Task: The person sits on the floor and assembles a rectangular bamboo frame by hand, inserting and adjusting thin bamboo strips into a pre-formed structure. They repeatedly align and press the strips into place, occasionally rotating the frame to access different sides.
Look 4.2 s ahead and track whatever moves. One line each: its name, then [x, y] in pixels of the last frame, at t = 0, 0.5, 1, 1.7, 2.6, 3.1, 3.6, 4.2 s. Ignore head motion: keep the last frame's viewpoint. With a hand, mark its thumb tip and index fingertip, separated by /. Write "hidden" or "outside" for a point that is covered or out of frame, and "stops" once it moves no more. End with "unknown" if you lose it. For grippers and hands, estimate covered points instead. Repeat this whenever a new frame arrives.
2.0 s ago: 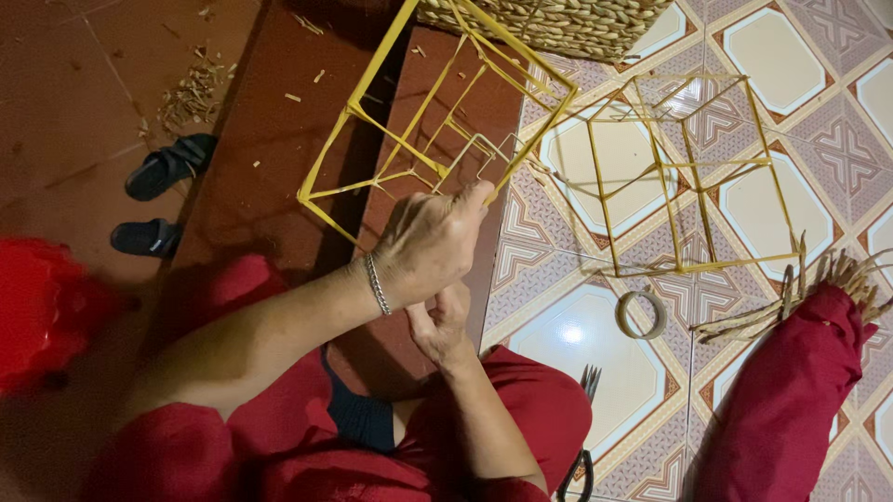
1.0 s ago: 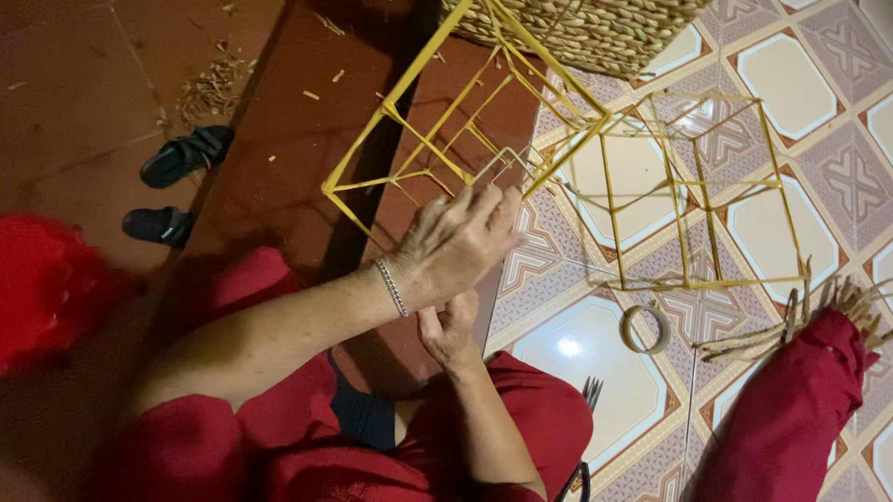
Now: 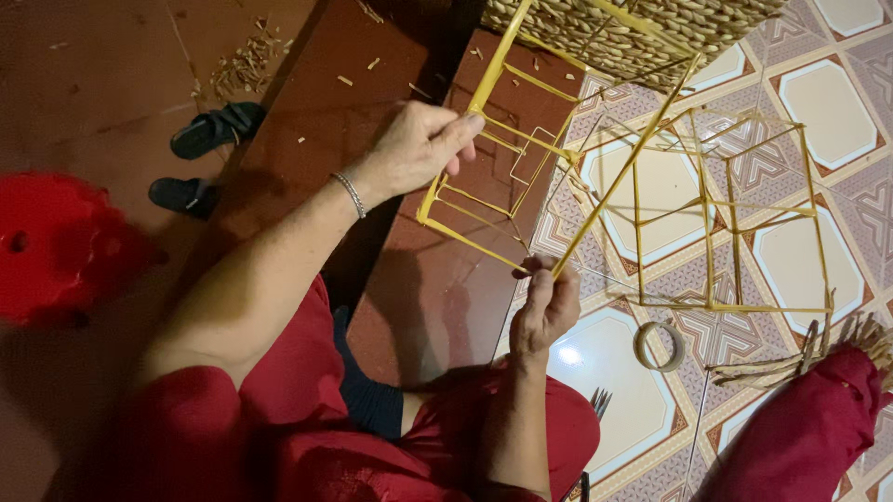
yellow rectangular box frame: [551, 132] [558, 145] [562, 129] [544, 139] [518, 149] [514, 148] [507, 136] [503, 131]
left hand: [475, 125]/[462, 158] [446, 216]/[461, 227] [456, 179]/[449, 190] [470, 122]/[470, 149] [480, 172]/[492, 160] [487, 218]/[494, 211] [497, 204]/[500, 197] [504, 210]/[506, 199]
right hand: [547, 273]/[544, 260] [575, 275]/[562, 266] [562, 268]/[576, 237] [521, 242]/[535, 221] [543, 230]/[554, 212] [537, 229]/[538, 218] [518, 222]/[530, 216] [522, 216]/[516, 217]

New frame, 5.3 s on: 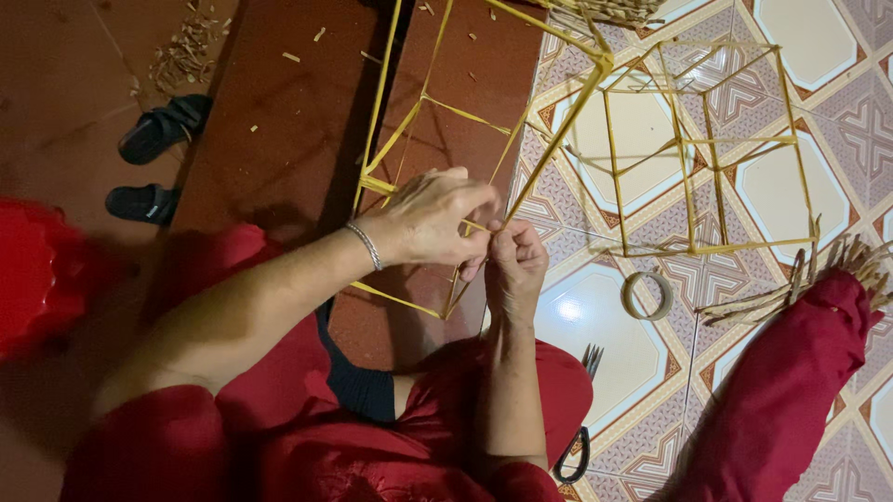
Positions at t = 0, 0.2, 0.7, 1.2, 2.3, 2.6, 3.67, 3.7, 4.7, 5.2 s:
yellow rectangular box frame: [467, 132] [467, 136] [439, 138] [472, 141] [477, 149] [481, 146] [481, 155] [483, 157] [496, 149] [499, 149]
left hand: [481, 230]/[481, 215] [496, 195]/[501, 180] [529, 167]/[533, 179] [452, 206]/[448, 207] [468, 234]/[455, 233] [411, 154]/[399, 140] [402, 230]/[409, 236] [402, 231]/[411, 237] [394, 176]/[385, 191] [407, 209]/[404, 209]
right hand: [504, 232]/[494, 229] [499, 234]/[491, 229] [467, 240]/[465, 215] [506, 235]/[497, 230] [491, 235]/[484, 235] [495, 236]/[492, 239] [510, 237]/[499, 246] [514, 237]/[500, 247] [526, 225]/[520, 242] [541, 230]/[531, 247]

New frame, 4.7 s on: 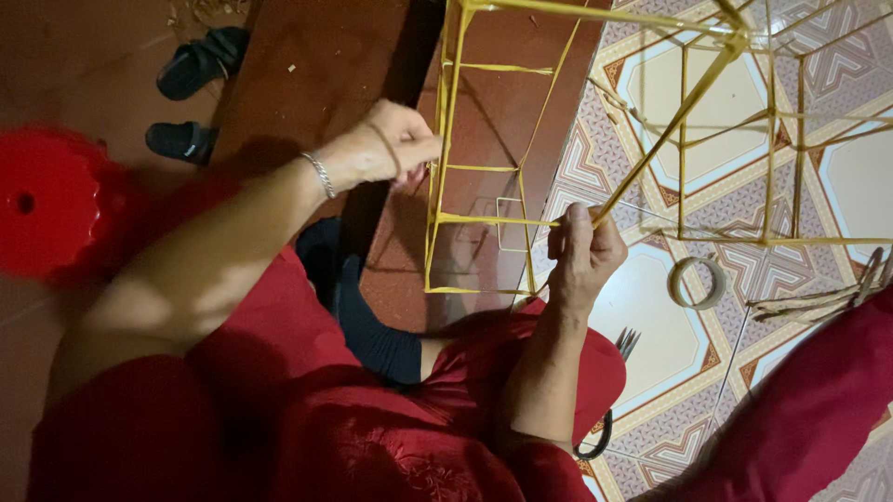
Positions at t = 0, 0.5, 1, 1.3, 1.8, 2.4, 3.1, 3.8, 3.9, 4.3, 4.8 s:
yellow rectangular box frame: [558, 119] [561, 118] [519, 116] [512, 100] [530, 90] [536, 88] [540, 83] [520, 85] [514, 85] [515, 86] [504, 86]
left hand: [440, 141]/[428, 157] [452, 180]/[447, 179] [470, 234]/[464, 233] [494, 207]/[485, 208] [518, 164]/[519, 159] [481, 169]/[471, 176] [461, 166]/[448, 158] [487, 172]/[488, 168] [498, 178]/[497, 176] [536, 180]/[530, 178] [540, 185]/[538, 183]
right hand: [582, 207]/[571, 226] [597, 213]/[583, 231] [637, 209]/[666, 193] [606, 205]/[601, 186] [588, 192]/[571, 203] [599, 191]/[581, 207] [601, 191]/[583, 204] [579, 188]/[563, 198] [576, 186]/[559, 198] [582, 177]/[559, 184] [599, 192]/[600, 149]

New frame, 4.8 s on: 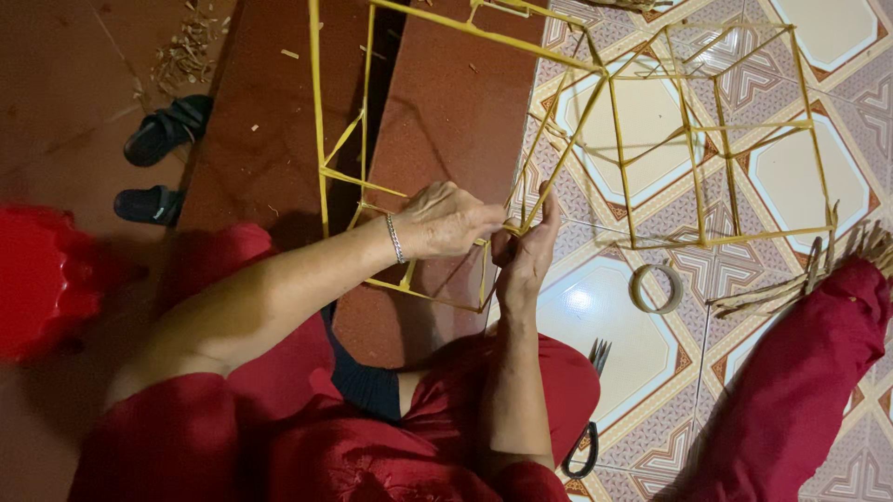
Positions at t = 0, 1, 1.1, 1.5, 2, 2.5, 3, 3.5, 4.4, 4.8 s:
yellow rectangular box frame: [446, 139] [421, 151] [421, 142] [432, 125] [445, 125] [516, 112] [495, 109] [443, 105] [428, 94] [415, 97]
left hand: [493, 225]/[492, 223] [481, 160]/[479, 154] [480, 154]/[476, 147] [472, 137]/[467, 132] [440, 125]/[439, 122] [426, 123]/[433, 82] [414, 132]/[409, 135] [354, 128]/[359, 118] [448, 117]/[450, 98] [432, 111]/[420, 127]
right hand: [545, 227]/[543, 186] [492, 237]/[548, 178] [480, 245]/[538, 179] [509, 217]/[554, 183] [546, 214]/[519, 214] [560, 215]/[539, 221] [542, 211]/[521, 221] [461, 223]/[453, 214] [453, 222]/[442, 230] [449, 225]/[441, 232]

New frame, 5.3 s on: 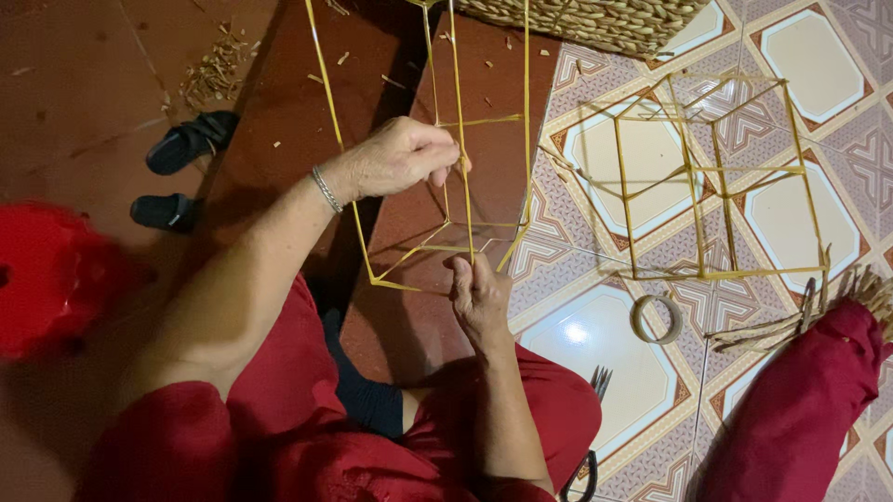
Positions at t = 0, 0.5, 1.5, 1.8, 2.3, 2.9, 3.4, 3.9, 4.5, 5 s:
yellow rectangular box frame: [433, 139] [432, 138] [467, 143] [471, 149] [492, 144] [492, 152] [492, 146] [557, 196] [562, 212] [565, 211]
left hand: [453, 160]/[452, 173] [455, 160]/[453, 157] [416, 135]/[424, 135] [389, 96]/[396, 102] [410, 103]/[377, 61] [505, 210]/[498, 214] [479, 170]/[472, 173] [475, 236]/[477, 219] [494, 253]/[501, 238] [495, 253]/[492, 237]
right hand: [458, 258]/[452, 264] [453, 258]/[449, 261] [518, 243]/[516, 237] [531, 242]/[522, 247] [542, 253]/[532, 262] [480, 259]/[479, 261] [435, 261]/[442, 244] [492, 246]/[501, 234] [510, 259]/[504, 260] [506, 262]/[505, 262]

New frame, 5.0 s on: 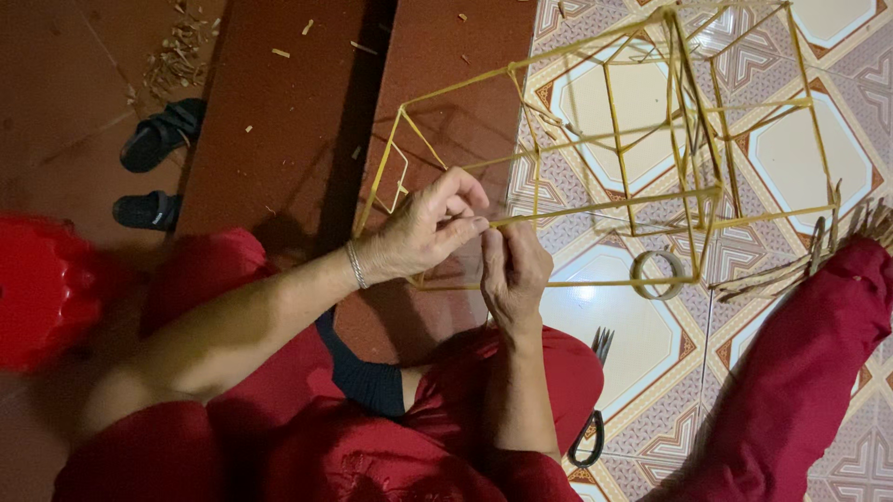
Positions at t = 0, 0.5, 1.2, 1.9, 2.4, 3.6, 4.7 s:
yellow rectangular box frame: [551, 170] [552, 177] [532, 147] [532, 146] [529, 151] [483, 151] [468, 159]
left hand: [479, 223]/[475, 206] [477, 230]/[472, 233] [458, 123]/[449, 126] [473, 166]/[474, 161] [492, 209]/[495, 204] [483, 204]/[484, 206] [464, 212]/[468, 208]
right hand: [492, 232]/[492, 232] [491, 227]/[489, 233] [630, 237]/[630, 222] [589, 233]/[580, 229] [591, 232]/[582, 230] [562, 223]/[547, 229] [596, 234]/[608, 214]

